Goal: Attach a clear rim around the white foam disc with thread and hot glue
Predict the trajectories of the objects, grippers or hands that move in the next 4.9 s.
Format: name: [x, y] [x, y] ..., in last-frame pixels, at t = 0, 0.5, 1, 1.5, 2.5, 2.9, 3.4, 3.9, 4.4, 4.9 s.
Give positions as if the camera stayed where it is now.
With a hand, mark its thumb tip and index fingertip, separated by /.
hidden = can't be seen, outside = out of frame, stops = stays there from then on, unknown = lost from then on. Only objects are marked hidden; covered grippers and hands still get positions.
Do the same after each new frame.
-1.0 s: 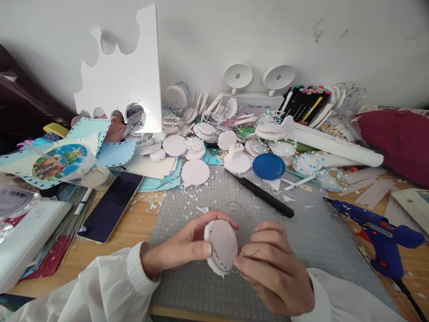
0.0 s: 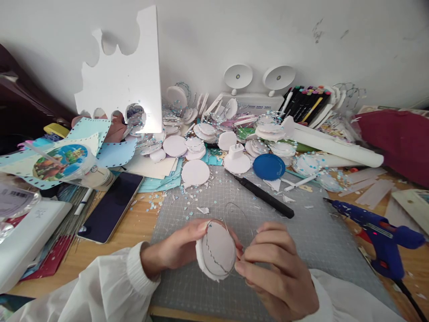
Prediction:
white foam disc with wire loop: [217, 250] [217, 260] [207, 222] [205, 214] [203, 217] [197, 210] [204, 219] [205, 220] [208, 223] [210, 227]
left hand: [208, 225]/[242, 250] [206, 226]/[249, 254] [201, 229]/[228, 206] [211, 222]/[221, 200] [209, 229]/[218, 200] [206, 225]/[207, 191] [219, 246]/[214, 201] [213, 240]/[217, 202] [217, 246]/[223, 208] [221, 253]/[225, 211]
right hand: [259, 270]/[240, 271] [239, 265]/[228, 275] [245, 243]/[235, 243] [244, 242]/[227, 242] [229, 245]/[213, 243] [224, 221]/[227, 235] [225, 223]/[225, 225] [231, 224]/[228, 221] [237, 223]/[232, 224] [238, 227]/[231, 232]

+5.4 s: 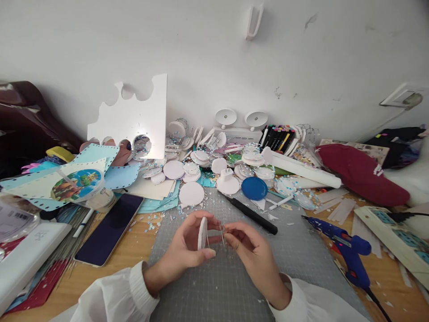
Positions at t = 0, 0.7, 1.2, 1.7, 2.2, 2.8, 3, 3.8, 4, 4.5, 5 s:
white foam disc with wire loop: [203, 235] [201, 232] [201, 232] [203, 234] [207, 237] [210, 235] [216, 227] [216, 240] [216, 242] [216, 242] [216, 235]
left hand: [214, 254]/[212, 220] [213, 250]/[210, 216] [211, 250]/[209, 216] [212, 254]/[213, 220] [209, 248]/[219, 224] [213, 253]/[218, 216] [212, 254]/[213, 218] [212, 252]/[219, 253] [212, 253]/[218, 257] [212, 250]/[212, 257] [208, 256]/[208, 203]
right hand: [227, 234]/[224, 229] [224, 236]/[221, 232] [223, 234]/[219, 237] [226, 235]/[221, 235] [231, 238]/[222, 237] [237, 236]/[230, 235] [240, 232]/[233, 231] [237, 227]/[231, 231] [237, 229]/[231, 234] [237, 236]/[231, 238] [242, 230]/[238, 235]

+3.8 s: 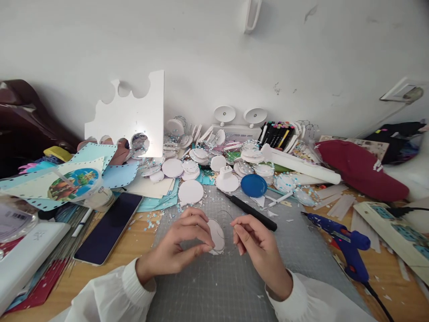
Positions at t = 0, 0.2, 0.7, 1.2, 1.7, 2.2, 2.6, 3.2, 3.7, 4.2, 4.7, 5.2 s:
white foam disc with wire loop: [214, 237] [215, 239] [215, 240] [214, 232] [204, 240] [203, 240] [206, 245] [200, 235] [204, 242] [204, 243] [201, 240] [206, 240]
left hand: [210, 249]/[218, 251] [211, 250]/[217, 254] [211, 248]/[211, 254] [207, 254]/[207, 201] [215, 279]/[216, 220] [214, 280]/[215, 222] [217, 287]/[221, 229] [217, 268]/[212, 220] [214, 283]/[218, 225] [215, 279]/[218, 226] [214, 270]/[216, 223] [200, 241]/[213, 230]
right hand: [235, 224]/[230, 228] [235, 226]/[230, 231] [236, 233]/[230, 236] [241, 227]/[237, 232] [232, 241]/[227, 250] [232, 241]/[226, 244] [230, 245]/[223, 252] [222, 242]/[221, 240] [227, 243]/[220, 240] [227, 247]/[217, 244] [228, 243]/[222, 241] [231, 237]/[226, 236]

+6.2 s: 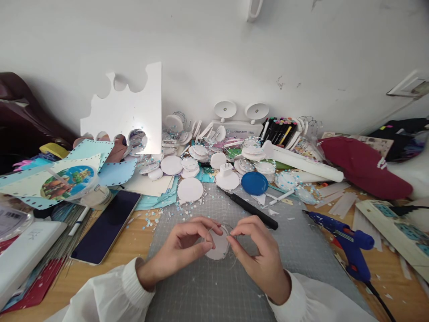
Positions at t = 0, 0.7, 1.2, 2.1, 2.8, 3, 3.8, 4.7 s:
white foam disc with wire loop: [217, 243] [207, 241] [210, 257] [210, 243] [204, 242] [201, 244] [210, 254] [204, 244]
left hand: [213, 246]/[215, 251] [212, 248]/[218, 240] [211, 247]/[218, 248] [209, 240]/[219, 241] [215, 292]/[221, 223] [210, 292]/[222, 222] [222, 286]/[230, 250] [223, 294]/[221, 228]
right hand: [232, 235]/[232, 239] [224, 239]/[225, 247] [222, 246]/[221, 252] [223, 241]/[227, 255] [228, 242]/[226, 243] [228, 244]/[223, 244] [225, 263]/[216, 267] [223, 248]/[220, 242]

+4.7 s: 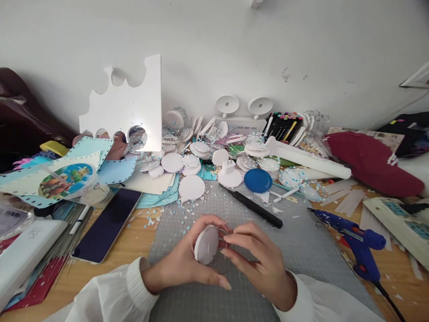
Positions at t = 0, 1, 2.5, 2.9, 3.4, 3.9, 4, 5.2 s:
white foam disc with wire loop: [207, 244] [204, 242] [220, 234] [219, 233] [219, 239] [251, 218] [251, 218] [214, 234]
left hand: [227, 296]/[224, 227] [208, 288]/[212, 215] [206, 219]/[208, 233] [212, 226]/[209, 233] [215, 261]/[225, 217] [184, 245]/[196, 206] [188, 250]/[195, 209] [199, 226]/[219, 216]
right hand: [227, 249]/[224, 242] [229, 237]/[228, 240] [233, 221]/[231, 227] [235, 221]/[232, 225] [236, 223]/[234, 224] [258, 210]/[254, 208] [256, 211]/[253, 209] [234, 231]/[231, 233]

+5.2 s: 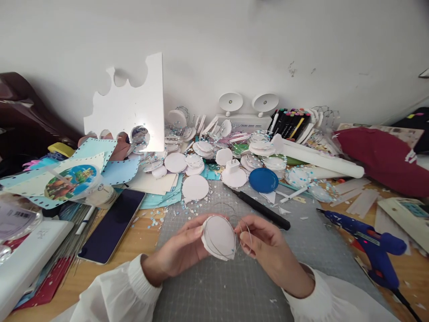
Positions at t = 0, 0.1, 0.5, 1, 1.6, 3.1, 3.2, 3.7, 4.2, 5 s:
white foam disc with wire loop: [219, 237] [219, 237] [217, 225] [221, 221] [221, 226] [227, 244] [227, 243] [226, 243] [227, 244] [226, 241]
left hand: [203, 229]/[224, 218] [204, 230]/[225, 219] [204, 217]/[220, 206] [216, 237]/[218, 200] [218, 238]/[220, 206] [215, 231]/[216, 244] [216, 231]/[216, 244] [216, 234]/[218, 245] [216, 235]/[219, 244] [211, 226]/[216, 239]
right hand: [240, 233]/[236, 235] [239, 233]/[236, 233] [239, 227]/[239, 234] [242, 222]/[245, 230] [238, 226]/[244, 234] [239, 229]/[248, 248] stops

